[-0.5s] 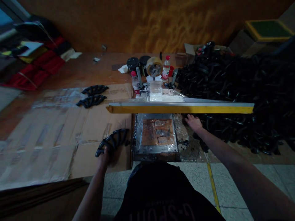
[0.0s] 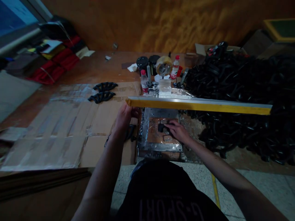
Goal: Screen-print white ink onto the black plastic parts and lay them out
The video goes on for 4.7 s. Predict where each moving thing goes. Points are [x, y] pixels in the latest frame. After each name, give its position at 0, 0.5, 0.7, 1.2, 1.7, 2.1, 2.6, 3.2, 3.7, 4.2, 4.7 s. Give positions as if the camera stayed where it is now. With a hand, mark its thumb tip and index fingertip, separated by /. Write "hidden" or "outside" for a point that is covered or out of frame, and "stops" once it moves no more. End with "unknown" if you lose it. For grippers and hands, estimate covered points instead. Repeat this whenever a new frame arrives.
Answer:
aluminium screen-printing frame: [184, 103] [172, 127] [170, 126] [170, 126] [171, 127] [186, 105] [188, 92] stops
ink-covered squeegee: [165, 87] [165, 87] [165, 87] [166, 131] [164, 111] [166, 87] stops
fan-shaped bunch of black plastic parts: [129, 131] [129, 131] [129, 131] [129, 131] [129, 131] [129, 131] [129, 131] [114, 138] [111, 138] [109, 137] [106, 132]
black plastic handle: [164, 128] hidden hidden hidden hidden [164, 128] [151, 130] [105, 149] hidden hidden hidden
left hand: [131, 102]/[138, 106] [145, 129]/[147, 125] [149, 133]/[147, 126] [149, 133]/[148, 128] [149, 132]/[147, 126] [137, 100]/[146, 100] [155, 135]/[159, 137] [112, 148]/[116, 153] [112, 148]/[118, 152] [111, 147]/[116, 151] [102, 139]/[102, 143]
right hand: [171, 128]/[165, 125] [191, 118]/[188, 117] [176, 110]/[178, 99] [171, 132]/[168, 134] [164, 116]/[160, 108] unknown

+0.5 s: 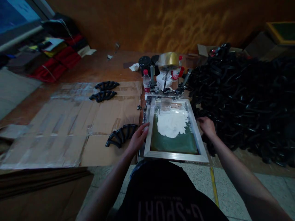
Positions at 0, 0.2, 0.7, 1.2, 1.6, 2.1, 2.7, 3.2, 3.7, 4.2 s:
aluminium screen-printing frame: [173, 128] [170, 126] [171, 127] [171, 127] [187, 106] [189, 92] stops
ink-covered squeegee: [166, 105] [166, 105] [167, 131] [166, 112] [169, 87] stops
fan-shaped bunch of black plastic parts: [121, 135] [121, 135] [121, 135] [121, 135] [121, 135] [121, 135] [113, 138] [108, 137] [108, 136] [105, 131]
black plastic handle: hidden hidden hidden hidden [168, 129] [154, 130] [106, 149] hidden hidden hidden
left hand: [148, 129]/[149, 125] [151, 133]/[148, 126] [151, 133]/[149, 128] [151, 132]/[149, 126] [142, 99]/[150, 100] [157, 136]/[161, 137] [113, 148]/[117, 152] [113, 147]/[118, 152] [112, 147]/[117, 151] [103, 138]/[103, 142]
right hand: [193, 119]/[190, 118] [178, 111]/[180, 100] [173, 133]/[170, 134] [166, 116]/[163, 108] unknown

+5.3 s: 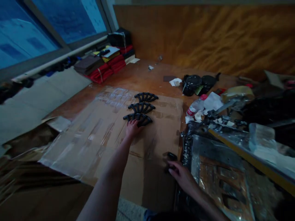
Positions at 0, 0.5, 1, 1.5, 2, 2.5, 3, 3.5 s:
aluminium screen-printing frame: [260, 157] [260, 157] [260, 157] [260, 157] [260, 157] [276, 169] [222, 175] [219, 172]
ink-covered squeegee: [262, 135] [262, 135] [262, 135] [262, 135] [262, 135] [262, 135] [262, 135] [236, 186]
black plastic handle: [170, 160] [173, 165] stops
black plastic handle: hidden hidden hidden hidden outside [234, 188] hidden hidden
right hand: [171, 170]/[167, 162] outside outside outside/[294, 191] [284, 196]/[277, 185] [243, 195]/[233, 182] [279, 176]/[290, 161] [247, 195]/[238, 190]

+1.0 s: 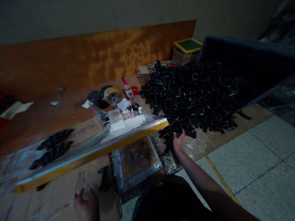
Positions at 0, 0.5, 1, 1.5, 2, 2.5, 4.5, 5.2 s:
aluminium screen-printing frame: [118, 135] [118, 135] [118, 135] [127, 135] [140, 151] [142, 148] [143, 120] [146, 143]
ink-covered squeegee: [116, 118] [116, 118] [116, 118] [116, 118] [116, 118] [133, 152] [122, 113] [122, 113]
black plastic handle: hidden hidden [155, 134] [132, 155] hidden hidden hidden [83, 192]
left hand: [91, 186]/[84, 187] [93, 198]/[90, 197] [84, 181]/[86, 177] [70, 157]/[91, 146] [118, 171]/[114, 161] [120, 170]/[118, 161] unknown
right hand: [175, 132]/[182, 129] [171, 130]/[168, 125] [155, 135]/[153, 131] [143, 152]/[138, 149] [141, 129]/[141, 117] [138, 152]/[136, 153] [161, 139]/[160, 133] unknown

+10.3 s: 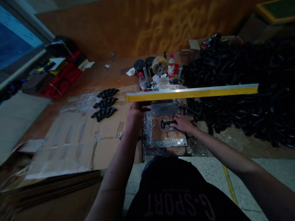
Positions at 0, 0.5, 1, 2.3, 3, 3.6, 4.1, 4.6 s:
aluminium screen-printing frame: [180, 93] [177, 96] [177, 96] [172, 123] [181, 104] [186, 88] stops
ink-covered squeegee: [164, 83] [164, 83] [164, 83] [165, 123] [162, 85] stops
fan-shaped bunch of black plastic parts: [130, 134] [130, 134] [130, 134] [130, 134] [130, 134] [130, 134] [125, 139] [120, 135]
black plastic handle: [167, 123] [124, 136] hidden [120, 142] [120, 142] [120, 142] hidden hidden
black plastic handle: hidden [185, 118] [167, 124] hidden [166, 124] [138, 139] [114, 149] hidden
left hand: [139, 99]/[144, 96] [132, 135]/[138, 137] unknown
right hand: [173, 121]/[176, 119] [183, 125]/[183, 122] [171, 125]/[167, 123] [171, 126]/[168, 127] [187, 101]/[186, 103] [144, 137]/[146, 137] [131, 134]/[135, 135] [131, 137]/[133, 133]

